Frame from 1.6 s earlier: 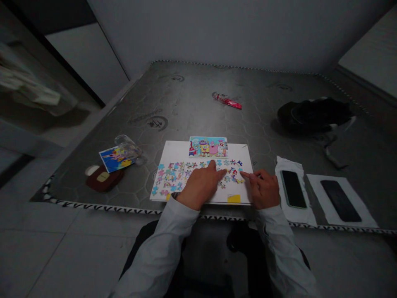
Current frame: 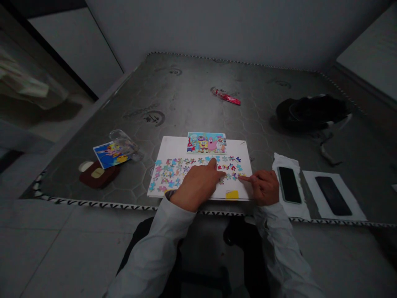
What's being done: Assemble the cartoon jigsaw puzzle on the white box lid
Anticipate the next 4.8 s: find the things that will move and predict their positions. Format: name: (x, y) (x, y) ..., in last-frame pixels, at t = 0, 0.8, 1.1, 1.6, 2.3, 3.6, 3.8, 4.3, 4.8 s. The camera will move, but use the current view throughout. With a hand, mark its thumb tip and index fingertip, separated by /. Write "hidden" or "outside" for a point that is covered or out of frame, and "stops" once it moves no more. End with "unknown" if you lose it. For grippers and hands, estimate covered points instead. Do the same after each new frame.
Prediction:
left hand: (216, 177)/(224, 176) (208, 176)/(215, 174) (206, 176)/(212, 175) (220, 182)/(225, 181) (224, 169)/(224, 169) (225, 170)/(223, 170) (224, 169)/(223, 169) (224, 172)/(222, 169) (225, 172)/(222, 168)
right hand: (250, 177)/(240, 176) (254, 176)/(243, 176) (261, 173)/(246, 173) (259, 171)/(246, 173) (255, 171)/(248, 174) (250, 172)/(249, 175) (249, 172)/(249, 175) (243, 178)/(245, 174) (243, 179)/(245, 175)

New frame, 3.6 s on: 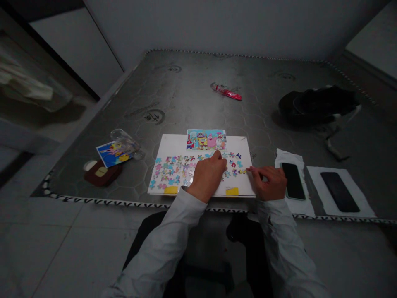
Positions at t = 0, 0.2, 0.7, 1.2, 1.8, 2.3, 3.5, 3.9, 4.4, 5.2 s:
left hand: (224, 167)/(223, 166) (223, 166)/(222, 165) (224, 169)/(222, 166) (224, 169)/(222, 165) (223, 168)/(222, 169) (196, 165)/(195, 165) (159, 173)/(159, 170) (161, 175)/(158, 170) stops
right hand: (250, 168)/(249, 171) (249, 169)/(250, 172) (243, 175)/(245, 170) (243, 176)/(246, 171) (244, 178)/(247, 172) (244, 176)/(249, 173) (239, 175)/(245, 171) stops

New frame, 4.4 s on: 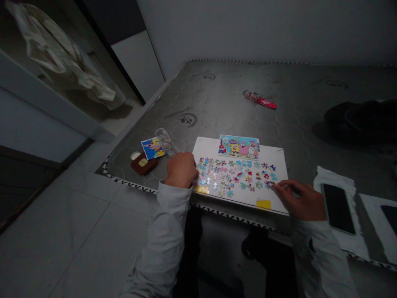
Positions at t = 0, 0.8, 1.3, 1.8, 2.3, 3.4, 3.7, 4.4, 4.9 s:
yellow cartoon jigsaw piece: (271, 185) (270, 185) (267, 195) (267, 195) (267, 195) (279, 189) (277, 194) (274, 194) (274, 193)
left hand: (195, 174)/(194, 168) (197, 173)/(194, 169) (198, 174)/(195, 171) (199, 174)/(197, 171) (200, 171)/(200, 167) (274, 197)/(262, 188) (270, 196)/(264, 192) (272, 197)/(268, 192) (270, 196)/(268, 191)
right hand: (273, 187)/(279, 186) (274, 186)/(279, 186) (268, 197)/(275, 201) (279, 186)/(279, 195) (279, 186)/(278, 196) (284, 190)/(281, 192) (283, 195)/(282, 199) (280, 195)/(281, 199) (277, 193)/(282, 201)

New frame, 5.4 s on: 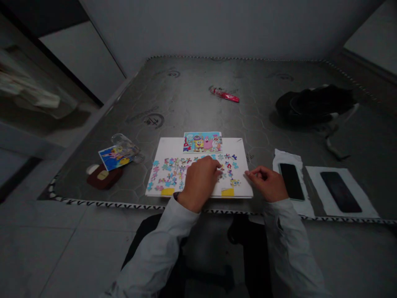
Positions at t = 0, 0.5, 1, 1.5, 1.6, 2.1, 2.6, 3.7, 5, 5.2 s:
red and yellow jigsaw piece: hidden hidden hidden (221, 166) (222, 168) (238, 179) (243, 190) (238, 189) hidden hidden
left hand: (220, 172)/(219, 169) (205, 165)/(204, 163) (223, 171)/(221, 165) (221, 169)/(220, 164) (221, 169)/(222, 165) (239, 180)/(238, 174) (235, 181)/(235, 181) (235, 181)/(235, 181) (230, 178)/(229, 178) (226, 175)/(226, 175)
right hand: (245, 172)/(251, 178) (241, 174)/(242, 176) (239, 177)/(240, 176) (242, 175)/(242, 176) (243, 174)/(243, 175) (244, 175)/(240, 178) (244, 188)/(245, 192) (240, 186)/(243, 188) (234, 185)/(235, 180) (234, 183)/(235, 179)

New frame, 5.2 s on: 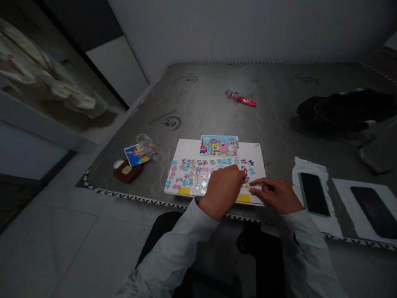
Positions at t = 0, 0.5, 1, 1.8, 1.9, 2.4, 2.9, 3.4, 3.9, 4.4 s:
multicolored jigsaw piece: hidden hidden hidden hidden hidden (229, 177) (249, 181) stops
left hand: (243, 180)/(242, 180) (201, 163)/(201, 163) (195, 163)/(195, 163) (227, 175)/(228, 175) (228, 175)/(228, 175) (226, 175)/(229, 173) (249, 181)/(250, 178) (247, 181)/(249, 176) (247, 184)/(247, 181) (248, 185)/(246, 180)
right hand: (251, 189)/(251, 185) (253, 181)/(253, 178) (249, 188)/(249, 184) (257, 178)/(252, 175) (257, 178)/(253, 177) (262, 178)/(256, 179) (256, 182)/(254, 184) stops

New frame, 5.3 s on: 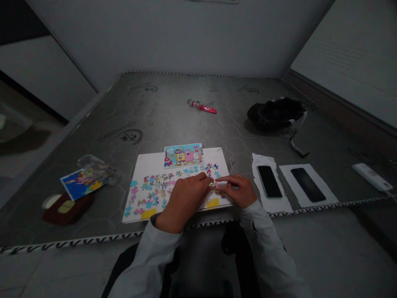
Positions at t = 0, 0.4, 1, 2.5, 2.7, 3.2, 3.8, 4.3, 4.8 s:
left hand: (210, 188)/(211, 183) (208, 187)/(212, 184) (207, 187)/(212, 184) (208, 187)/(212, 185) (210, 188)/(212, 185) (211, 188)/(212, 185) (211, 188)/(210, 183) (219, 191)/(213, 187) (217, 192)/(214, 191)
right hand: (216, 187)/(215, 180) (215, 188)/(217, 183) (218, 188)/(217, 182) (216, 189)/(220, 187) (216, 189)/(220, 186) (216, 188)/(220, 186) (218, 189)/(219, 183) (220, 190)/(219, 184) (222, 189)/(222, 189)

